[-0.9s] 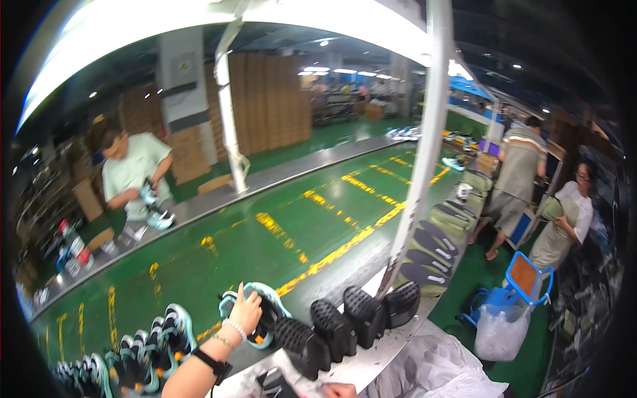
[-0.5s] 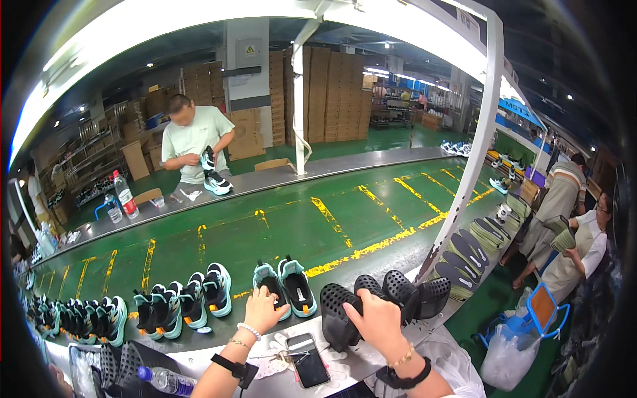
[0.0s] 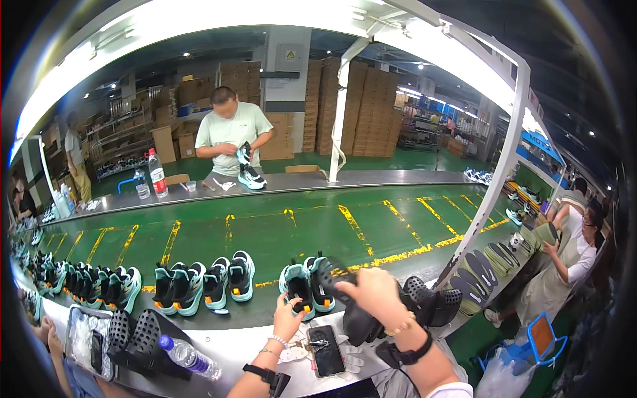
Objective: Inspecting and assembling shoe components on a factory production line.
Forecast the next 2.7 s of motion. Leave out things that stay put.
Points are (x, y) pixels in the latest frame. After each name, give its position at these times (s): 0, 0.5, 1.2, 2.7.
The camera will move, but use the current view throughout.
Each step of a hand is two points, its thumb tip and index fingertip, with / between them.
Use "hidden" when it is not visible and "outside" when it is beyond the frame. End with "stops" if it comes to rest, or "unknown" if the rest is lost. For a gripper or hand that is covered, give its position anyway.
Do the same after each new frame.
black and mint sneaker: (296, 289) (296, 284) (289, 279) (281, 279)
black perforated shoe insert: (339, 281) (325, 286) (292, 285) (276, 287)
left hand: (308, 312)/(303, 300) (310, 313)/(304, 302) (290, 306)/(289, 299) (308, 311)/(303, 307)
right hand: (342, 287)/(364, 286) (299, 289)/(306, 288) (294, 297)/(299, 290) (300, 281)/(300, 282)

